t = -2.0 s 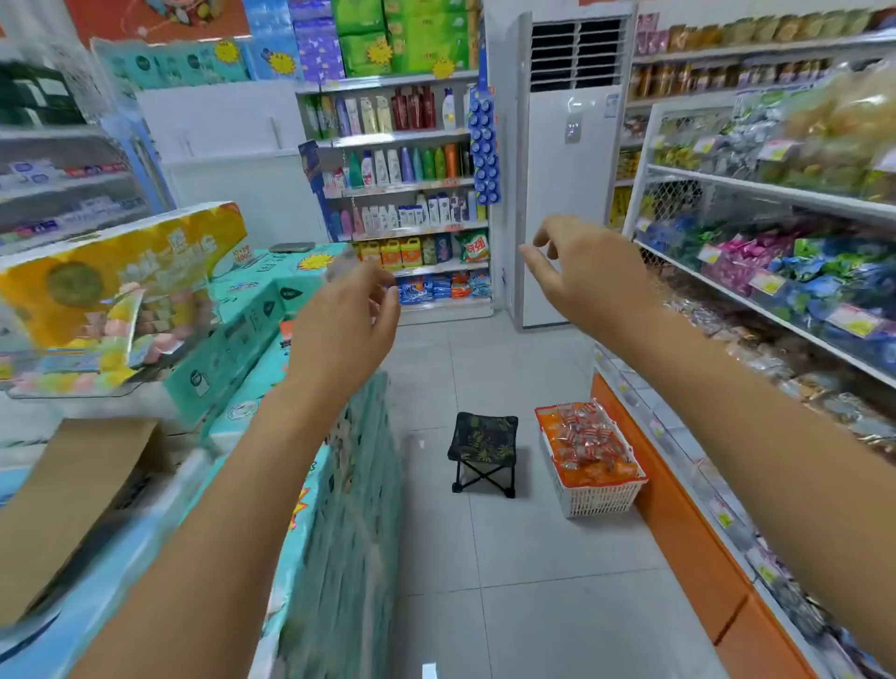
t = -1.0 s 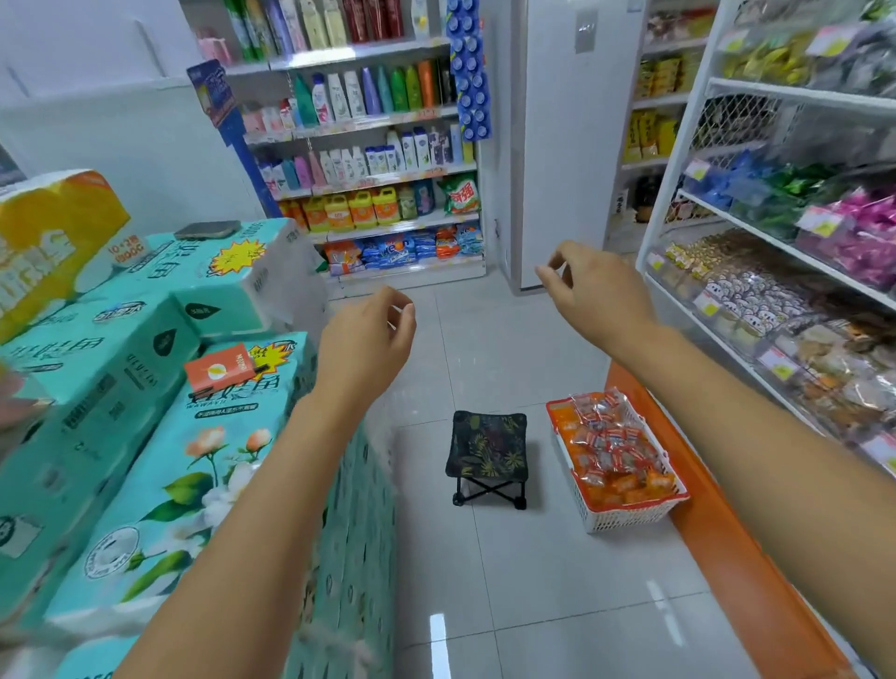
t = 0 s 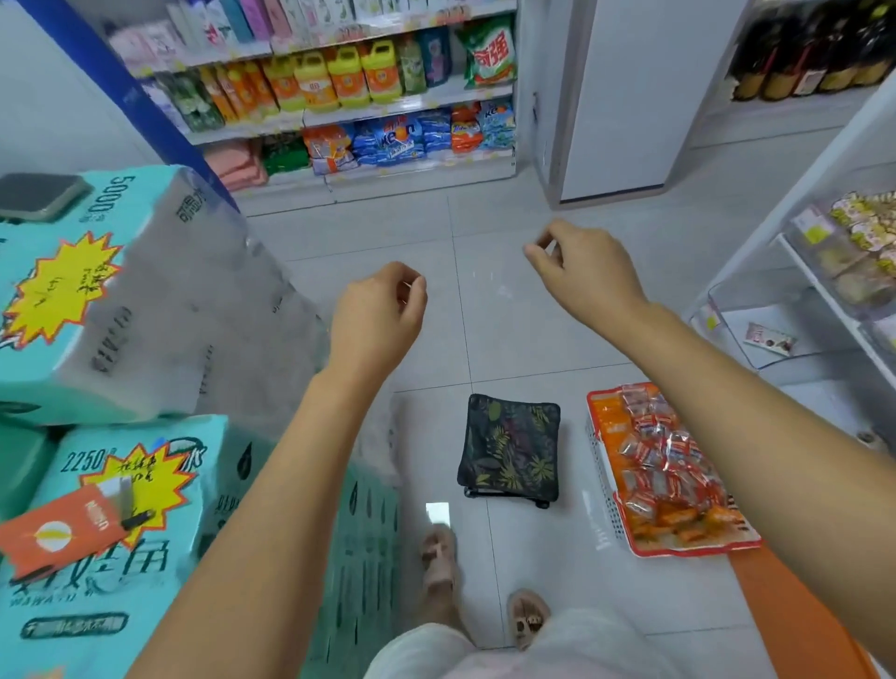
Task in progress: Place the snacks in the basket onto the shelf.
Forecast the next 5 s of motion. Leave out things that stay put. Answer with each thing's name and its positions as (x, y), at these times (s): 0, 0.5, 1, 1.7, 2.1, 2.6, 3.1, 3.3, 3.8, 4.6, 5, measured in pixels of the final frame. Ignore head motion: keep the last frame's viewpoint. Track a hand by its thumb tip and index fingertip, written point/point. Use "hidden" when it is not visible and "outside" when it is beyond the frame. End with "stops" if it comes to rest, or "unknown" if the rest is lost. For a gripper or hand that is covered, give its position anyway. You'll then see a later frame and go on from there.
clear snack pouch with red label: hidden hidden hidden hidden hidden hidden (709, 481) (709, 481) (706, 478) (884, 571) outside
left hand: (416, 276)/(417, 285) (493, 269)/(493, 280) (624, 306)/(620, 317) (667, 282)/(654, 283) (713, 277)/(707, 274) (717, 352)/(709, 340) (689, 449)/(705, 447) (689, 456)/(695, 451) (690, 476)/(708, 470) (863, 571)/(866, 575) (893, 578)/(861, 575)
right hand: (531, 240)/(541, 247) (611, 295)/(619, 308) (726, 396)/(720, 414) (748, 394)/(733, 405) (764, 431)/(755, 444) (755, 499)/(746, 504) (686, 483)/(726, 493) (674, 486)/(714, 503) (708, 493)/(710, 497) (868, 575)/(874, 576) outside

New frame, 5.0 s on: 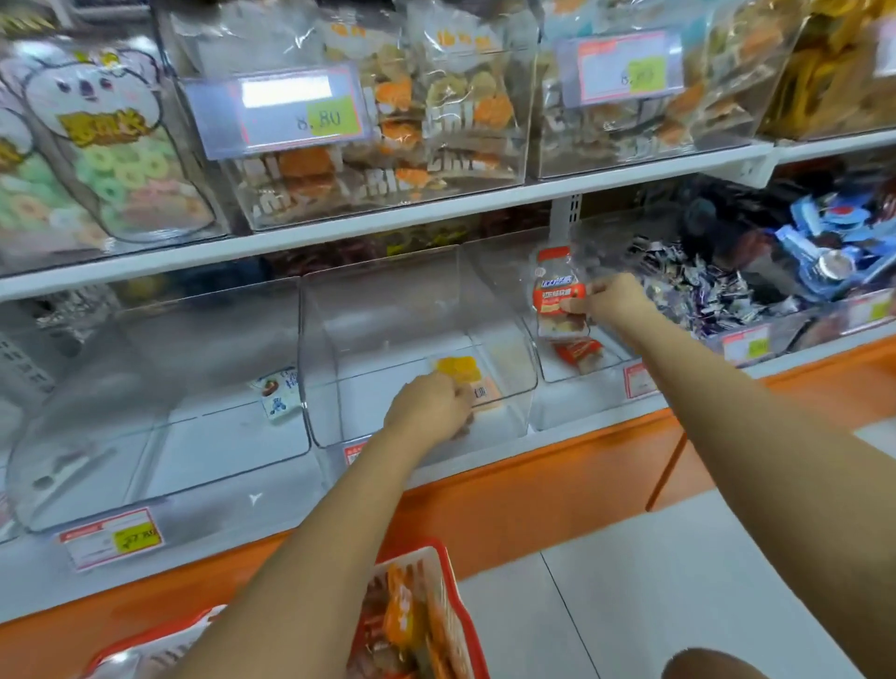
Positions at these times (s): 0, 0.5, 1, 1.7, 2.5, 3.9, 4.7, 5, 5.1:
clear snack pouch with red label: (560, 294) (502, 288) (497, 278) (493, 279) (493, 279) hidden hidden hidden hidden
clear snack pouch with red label: (578, 353) (578, 353) (580, 349) (582, 343) (527, 286) (501, 285) stops
left hand: (465, 387)/(468, 421) (464, 390)/(475, 427) (464, 388)/(466, 425) (464, 389)/(475, 429) (463, 389)/(476, 429) (390, 496)/(396, 506) (316, 642)/(301, 634) (314, 638)/(318, 634) (316, 639)/(325, 635)
right hand: (560, 308)/(573, 307) (506, 292)/(522, 307) (496, 293)/(515, 299) (570, 342)/(578, 349) (537, 285)/(533, 281) (480, 351)/(515, 363) (382, 644)/(337, 585) (400, 675)/(340, 594) outside/(337, 597)

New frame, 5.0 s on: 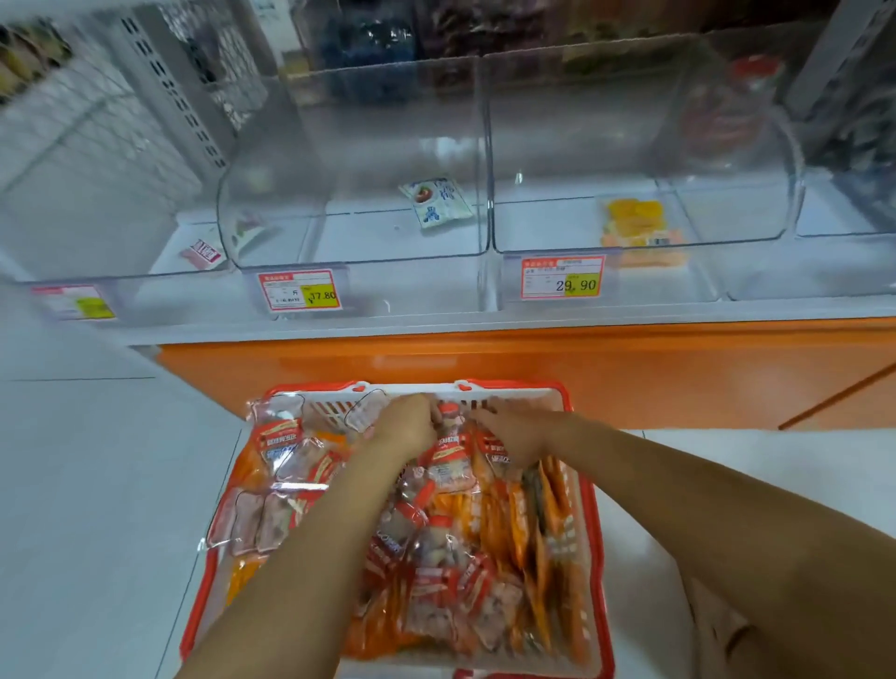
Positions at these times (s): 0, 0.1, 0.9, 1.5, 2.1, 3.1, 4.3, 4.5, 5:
white shopping basket with red rim: (413, 532) (413, 532) (413, 532) (413, 532) (413, 532) (413, 532) (419, 534) (453, 530) (559, 526)
clear snack pouch with red label: (449, 451) (449, 453) (682, 319) outside (718, 137) (732, 120) (756, 98) stops
clear snack pouch with red label: hidden hidden hidden hidden hidden hidden (405, 457) (435, 462) (605, 450)
left hand: (438, 430)/(442, 428) (441, 431)/(448, 430) (592, 294)/(616, 313) (760, 193)/(751, 202) (731, 225)/(715, 256) (733, 197)/(745, 218) (508, 483)/(454, 440) (526, 475)/(492, 451) (558, 454)/(576, 434)
right hand: (506, 480)/(461, 404) (501, 488)/(459, 406) (745, 341)/(776, 339) outside (725, 128)/(744, 135) (735, 129)/(773, 119) (557, 468)/(560, 422) (607, 462)/(599, 423) (708, 442)/(708, 415)

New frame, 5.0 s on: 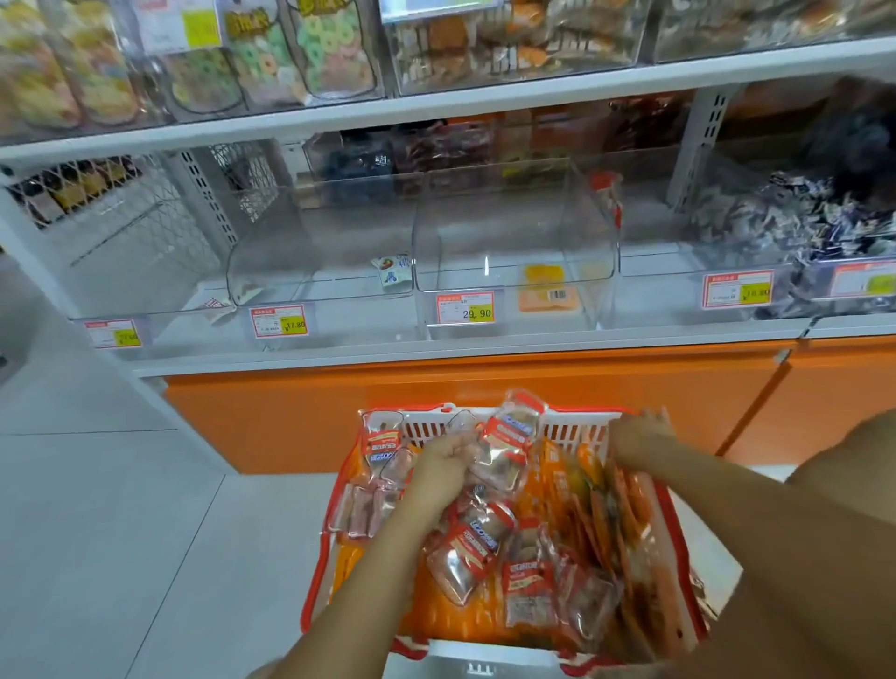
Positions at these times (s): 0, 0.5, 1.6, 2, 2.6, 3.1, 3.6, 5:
white shopping basket with red rim: (497, 539) (504, 509) stops
clear snack pouch with red label: (507, 441) (659, 205) (609, 209) (608, 195) (608, 195) (608, 195) (608, 195) hidden
clear snack pouch with red label: hidden hidden hidden (494, 436) (475, 443) (631, 216) (631, 213) (621, 187)
left hand: (471, 446)/(486, 430) (566, 244)/(575, 233) (566, 261)/(571, 277) (465, 398)/(474, 401) (480, 471)/(457, 416) (546, 277)/(548, 274) (511, 269)/(509, 308) (422, 402)/(423, 386)
right hand: (611, 450)/(615, 431) (660, 217)/(683, 225) (620, 198)/(640, 196) (538, 326)/(565, 347) (506, 463)/(508, 449) (622, 238)/(621, 229) (640, 184)/(651, 200) (503, 409)/(509, 397)

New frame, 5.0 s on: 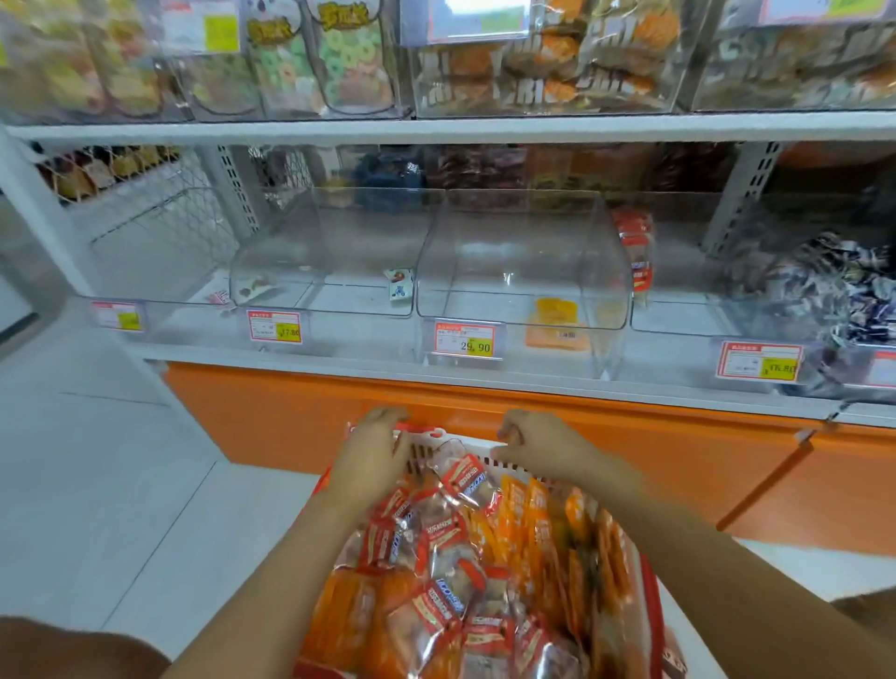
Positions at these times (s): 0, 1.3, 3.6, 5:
clear snack pouch with red label: (465, 479) (691, 258) (638, 249) (638, 249)
clear snack pouch with red label: (445, 546) (445, 546) (462, 500) (639, 284)
left hand: (406, 429)/(411, 411) (491, 303)/(498, 301) (419, 490)/(409, 483) (565, 313)/(559, 333)
right hand: (488, 450)/(498, 436) (715, 233)/(719, 250) (453, 501)/(462, 497) (637, 300)/(647, 305)

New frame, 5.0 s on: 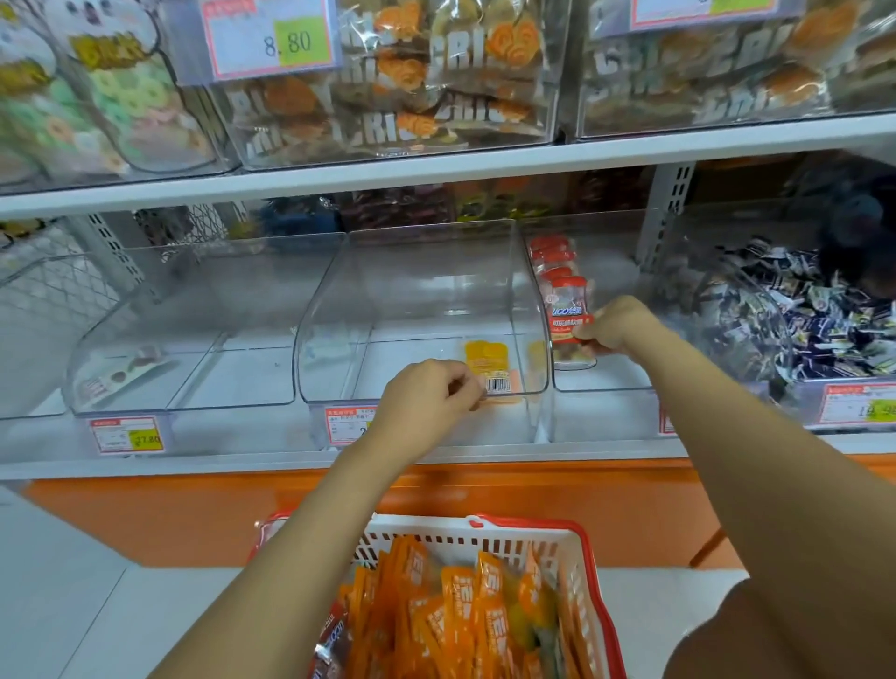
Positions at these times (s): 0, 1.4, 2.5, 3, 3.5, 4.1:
clear snack pouch with red label: hidden outside (612, 294) (573, 335) (569, 325) (569, 325)
left hand: (479, 376)/(478, 398) outside (486, 348)/(484, 370) (486, 365)/(487, 385) (371, 587)/(367, 611) outside
right hand: (569, 337)/(581, 339) outside/(463, 641) (608, 303)/(616, 296) (568, 338)/(600, 310) (555, 390)/(576, 417) outside

